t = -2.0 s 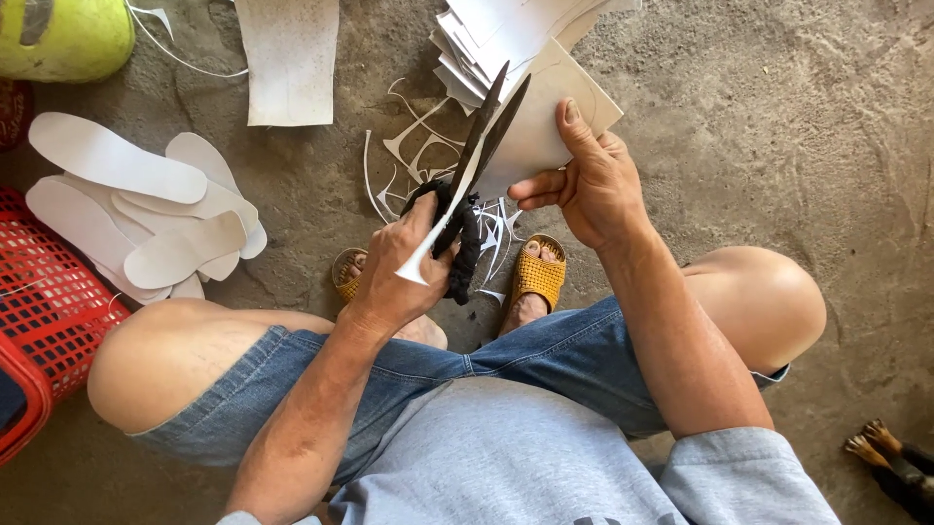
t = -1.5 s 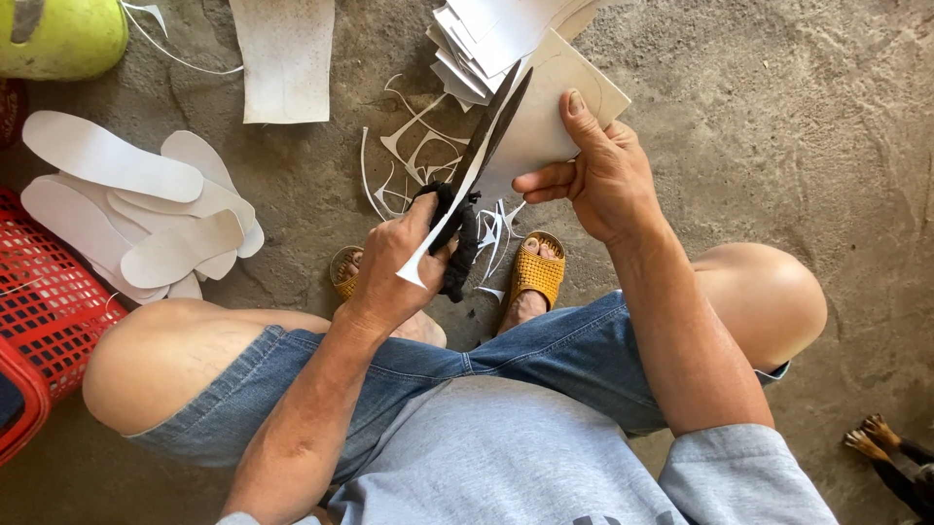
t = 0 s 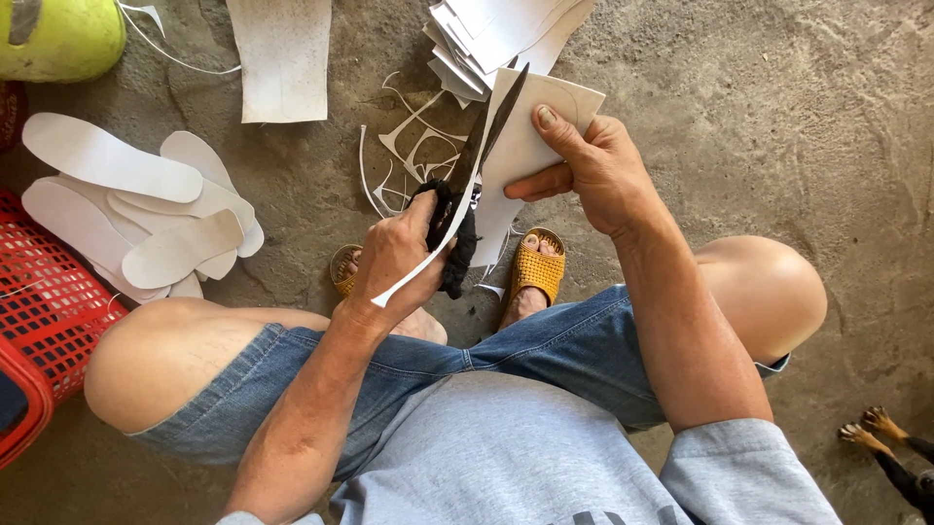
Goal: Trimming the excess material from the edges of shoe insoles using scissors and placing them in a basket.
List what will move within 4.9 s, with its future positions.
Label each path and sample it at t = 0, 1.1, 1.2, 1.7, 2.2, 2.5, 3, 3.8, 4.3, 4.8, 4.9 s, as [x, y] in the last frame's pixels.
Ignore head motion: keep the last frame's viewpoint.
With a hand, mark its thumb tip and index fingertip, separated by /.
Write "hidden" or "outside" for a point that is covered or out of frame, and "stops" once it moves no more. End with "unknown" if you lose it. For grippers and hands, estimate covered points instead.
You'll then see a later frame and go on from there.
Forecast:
large black-handled scissors: [463, 181] [466, 179] [468, 182] [473, 192] [473, 197] [473, 204] [478, 205] [474, 210] [416, 173] [439, 163] [436, 165]
white insole sheet: [525, 153] [529, 168] [536, 169] [563, 172] [563, 188] [574, 190] [571, 192] [574, 197] [542, 46] [599, 95] [590, 104]
left hand: [455, 242]/[442, 202] [450, 241]/[446, 196] [462, 234]/[442, 196] [468, 241]/[449, 223] [462, 246]/[443, 234] [441, 259]/[435, 244] [464, 261]/[452, 234] [454, 261]/[444, 242] [439, 224]/[440, 185] [447, 224]/[431, 168] [451, 222]/[432, 161]
right hand: [536, 107]/[517, 126] [528, 128]/[516, 134] [537, 129]/[528, 131] [551, 133]/[559, 130] [539, 156]/[547, 155] [546, 160]/[557, 157] [532, 183]/[534, 165] [539, 185]/[542, 166] [516, 120]/[512, 141] [492, 112]/[494, 110] [478, 112]/[481, 116]

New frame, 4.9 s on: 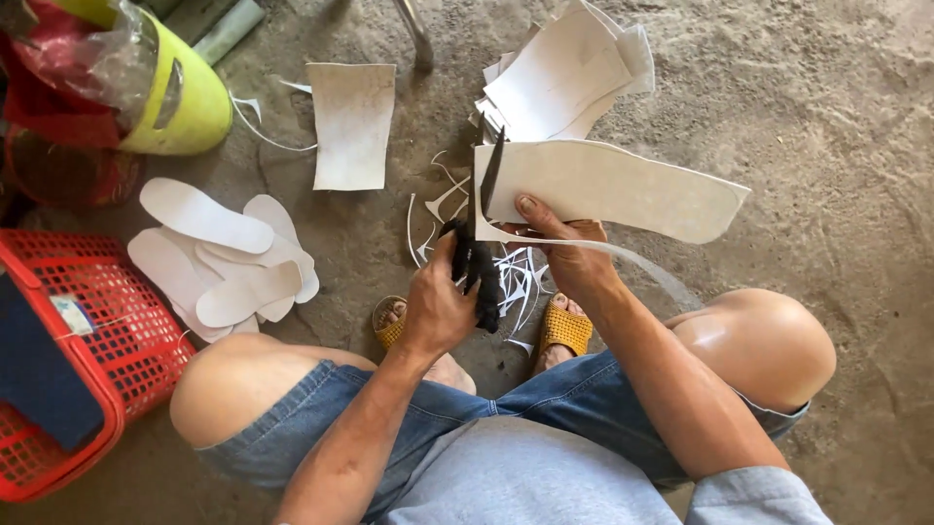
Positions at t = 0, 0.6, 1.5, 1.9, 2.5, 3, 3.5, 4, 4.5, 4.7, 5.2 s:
large black-handled scissors: [476, 230] [479, 228] [494, 232] [491, 232] [492, 231] [493, 237] [489, 234] [496, 234] stops
white insole sheet: [607, 185] [622, 176] [665, 126] [648, 136] [634, 125] [626, 130] [608, 139] [590, 132] [582, 151] stops
left hand: [486, 279]/[472, 227] [484, 280]/[470, 234] [487, 287]/[483, 250] [496, 291]/[482, 244] [485, 288]/[476, 247] [492, 297]/[485, 258] [482, 293]/[475, 256] [483, 289]/[477, 256] [486, 291]/[479, 254] [484, 294]/[478, 256] [489, 298]/[482, 262]
right hand: [513, 190]/[515, 192] [522, 196]/[527, 189] [570, 178]/[569, 173] [554, 196]/[545, 197] [554, 187]/[545, 195] [546, 201]/[541, 202] [536, 208]/[531, 209] [603, 154]/[603, 154] [578, 159]/[567, 173] [578, 160]/[566, 172] [573, 170]/[561, 182]

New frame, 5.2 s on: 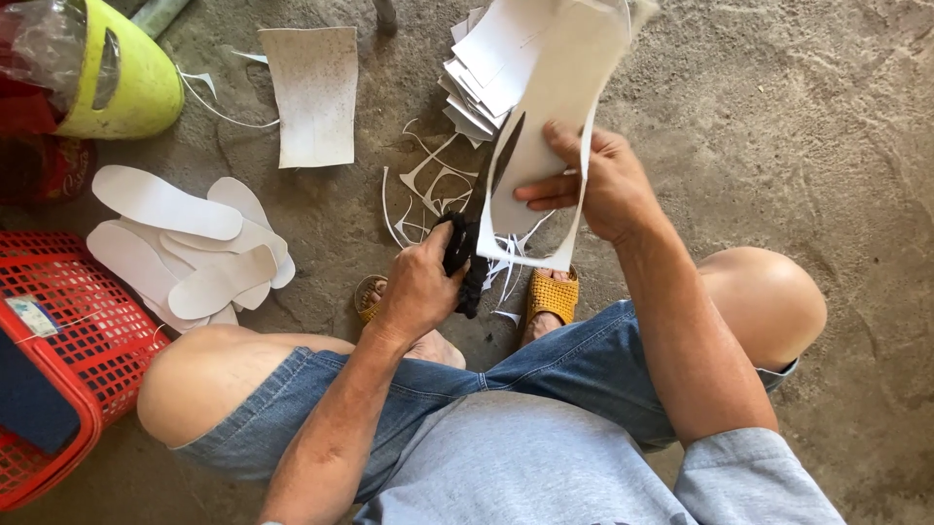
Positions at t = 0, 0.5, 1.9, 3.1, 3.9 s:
white insole sheet: [558, 108] [548, 110] [524, 158] [529, 141] [518, 146]
left hand: [472, 269]/[463, 232] [466, 267]/[462, 233] [483, 258]/[452, 226] [483, 258]/[443, 217] [473, 250]/[448, 224]
right hand: [550, 126]/[538, 140] [540, 128]/[527, 138] [552, 126]/[537, 122] [547, 131]/[532, 124] [530, 141]/[511, 138]

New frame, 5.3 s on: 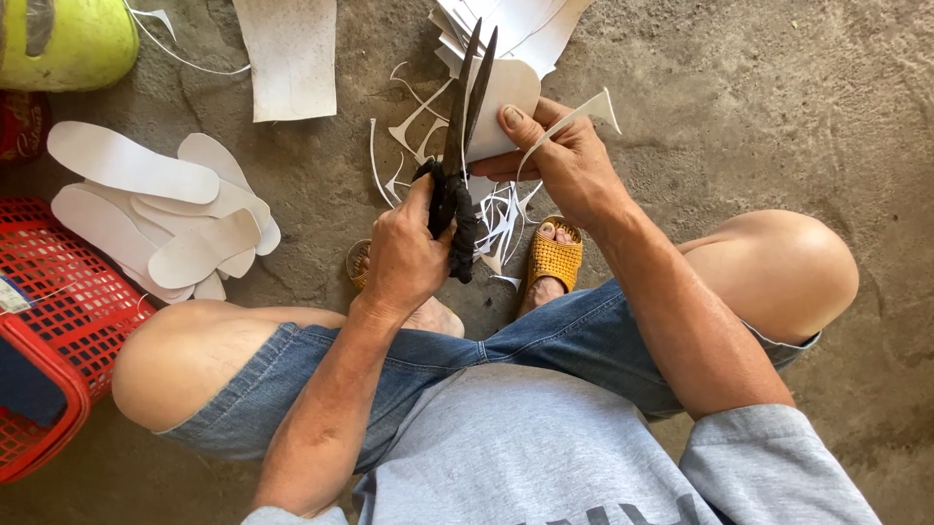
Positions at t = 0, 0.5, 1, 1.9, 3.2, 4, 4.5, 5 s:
large black-handled scissors: [455, 157] [456, 156] [456, 154] [469, 164] [438, 156] [475, 177] stops
white insole sheet: [499, 114] [500, 115] [503, 131] [531, 123] [553, 127] [545, 139] stops
left hand: [471, 216]/[447, 173] [479, 211]/[449, 178] [474, 214]/[447, 170] [475, 226]/[446, 173] [445, 207]/[436, 180] [464, 234]/[449, 194] [465, 228]/[449, 193] [460, 228]/[445, 208]
right hand: [504, 116]/[487, 109] [509, 117]/[494, 106] [508, 120]/[492, 124] [541, 132]/[529, 130] [562, 126]/[564, 124] [542, 136]/[564, 136] [538, 141]/[555, 138] [541, 145]/[579, 146]

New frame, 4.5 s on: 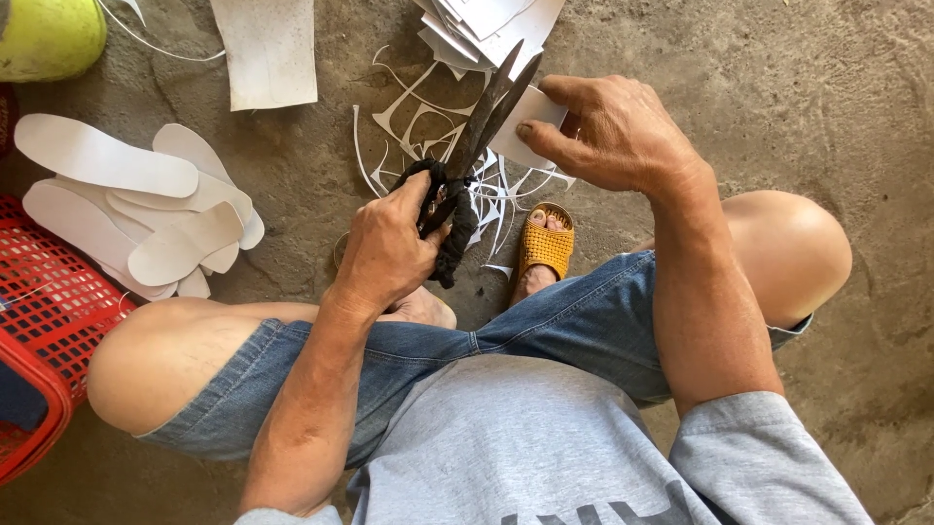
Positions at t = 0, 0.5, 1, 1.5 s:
large black-handled scissors: [460, 163] [459, 165] [368, 162] [324, 110]
white insole sheet: [527, 125] [528, 129] [580, 34] [475, 77]
left hand: [452, 218]/[435, 182] [448, 218]/[431, 198] [405, 166]/[398, 146] [392, 156]/[371, 135]
right hand: [525, 126]/[542, 122] [528, 130]/[567, 131] outside [550, 47]/[525, 19]

